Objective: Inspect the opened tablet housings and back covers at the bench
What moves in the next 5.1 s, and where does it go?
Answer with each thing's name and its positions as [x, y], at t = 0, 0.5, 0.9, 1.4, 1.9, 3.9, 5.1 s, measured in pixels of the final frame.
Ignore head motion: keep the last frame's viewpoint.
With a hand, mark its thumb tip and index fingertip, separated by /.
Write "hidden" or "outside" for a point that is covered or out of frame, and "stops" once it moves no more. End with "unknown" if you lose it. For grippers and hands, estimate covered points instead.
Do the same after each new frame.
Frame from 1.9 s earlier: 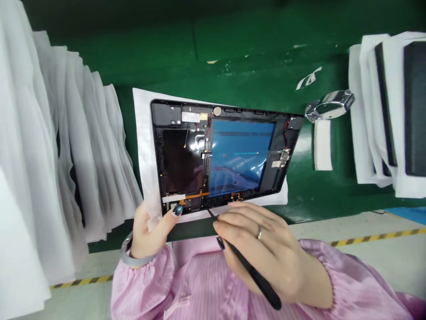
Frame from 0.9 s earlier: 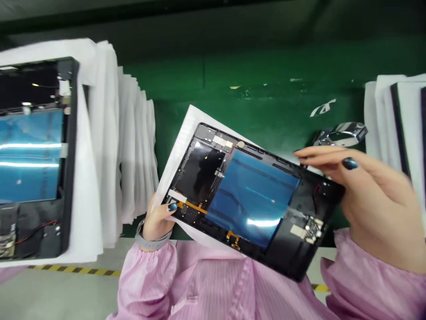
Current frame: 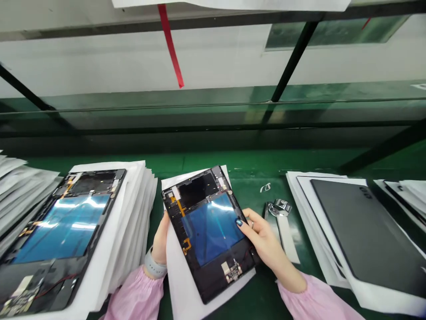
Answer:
black tablet housing with blue film: [210, 231] [211, 227] [219, 237] [217, 235] [215, 237] [216, 238] [221, 241]
white foam sheet: [183, 280] [180, 271] [183, 267] [180, 272] [178, 270] [187, 275] [190, 285]
left hand: [171, 210]/[190, 206] [180, 206]/[203, 203] [190, 210]/[213, 212] [190, 211]/[207, 216] [190, 212]/[208, 213] unknown
right hand: [237, 220]/[235, 224] [233, 222]/[237, 231] [242, 211]/[240, 219] [241, 212]/[244, 222] [239, 212]/[237, 218] [235, 215]/[237, 222] [237, 215]/[232, 210]

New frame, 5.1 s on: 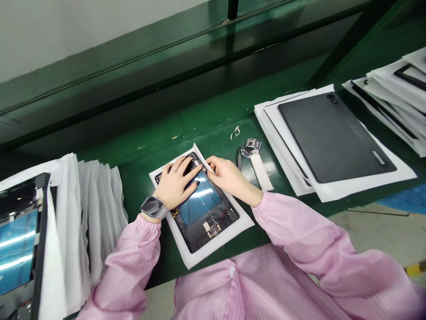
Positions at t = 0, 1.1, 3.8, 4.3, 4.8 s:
right hand: [211, 172]/[204, 169] [211, 172]/[205, 169] [218, 169]/[214, 159] [383, 170]/[383, 179] [370, 169]/[358, 170]

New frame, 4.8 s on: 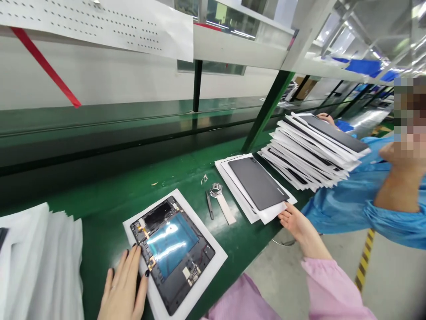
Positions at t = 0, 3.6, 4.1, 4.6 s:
black tablet housing with blue film: [257, 182] hidden [161, 253] [169, 243]
white foam sheet: [273, 213] hidden [184, 305] [191, 298]
right hand: [279, 199]/[276, 201] [187, 207]/[185, 212] [183, 199]/[176, 200] [176, 217]/[188, 223]

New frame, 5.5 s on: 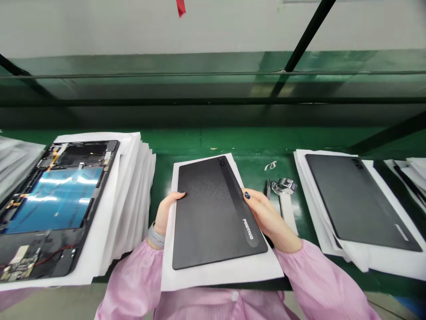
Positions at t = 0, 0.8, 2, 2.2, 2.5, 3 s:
black tablet housing with blue film: [214, 213] [216, 208] [218, 210] [217, 210] [219, 211] [236, 219]
white foam sheet: [223, 274] [224, 266] [225, 264] [227, 265] [189, 220] [217, 221]
left hand: [187, 196]/[196, 195] [184, 196]/[197, 191] [188, 195]/[198, 197] [186, 193]/[194, 196] [189, 225]/[201, 206] [209, 260]/[220, 220]
right hand: [240, 193]/[238, 205] [246, 183]/[236, 181] [242, 188]/[232, 186] [240, 195]/[231, 187] [232, 212]/[225, 197] [226, 210]/[221, 198]

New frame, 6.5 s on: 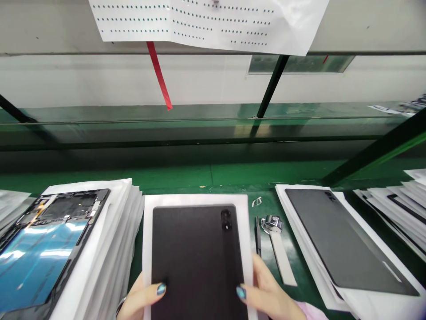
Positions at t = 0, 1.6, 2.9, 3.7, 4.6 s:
black tablet housing with blue film: [198, 267] hidden [189, 250] [188, 253] [199, 254]
white foam sheet: [198, 201] [190, 270] [217, 225] [223, 226] outside
left hand: [165, 280]/[167, 262] [169, 240]/[188, 236] [163, 240]/[181, 237] [153, 237]/[177, 235] [163, 238]/[184, 233]

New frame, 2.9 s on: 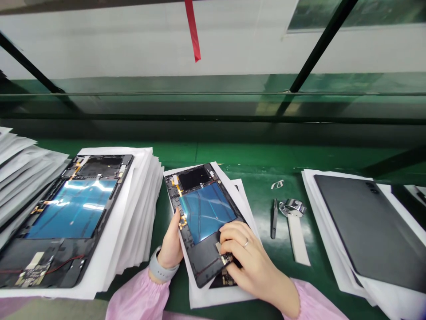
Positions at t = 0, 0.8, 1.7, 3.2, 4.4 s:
black tablet housing with blue film: [206, 218] [206, 221] [217, 223] [233, 231] [228, 234]
white foam sheet: [236, 200] [242, 202] [226, 289] [270, 202] [268, 202]
left hand: [182, 206]/[198, 205] [173, 203]/[196, 204] [183, 204]/[202, 203] [205, 228]/[210, 216] [199, 228]/[199, 214]
right hand: [231, 250]/[220, 258] [249, 212]/[246, 222] [246, 214]/[246, 197] [255, 218]/[253, 213] [254, 212]/[252, 216]

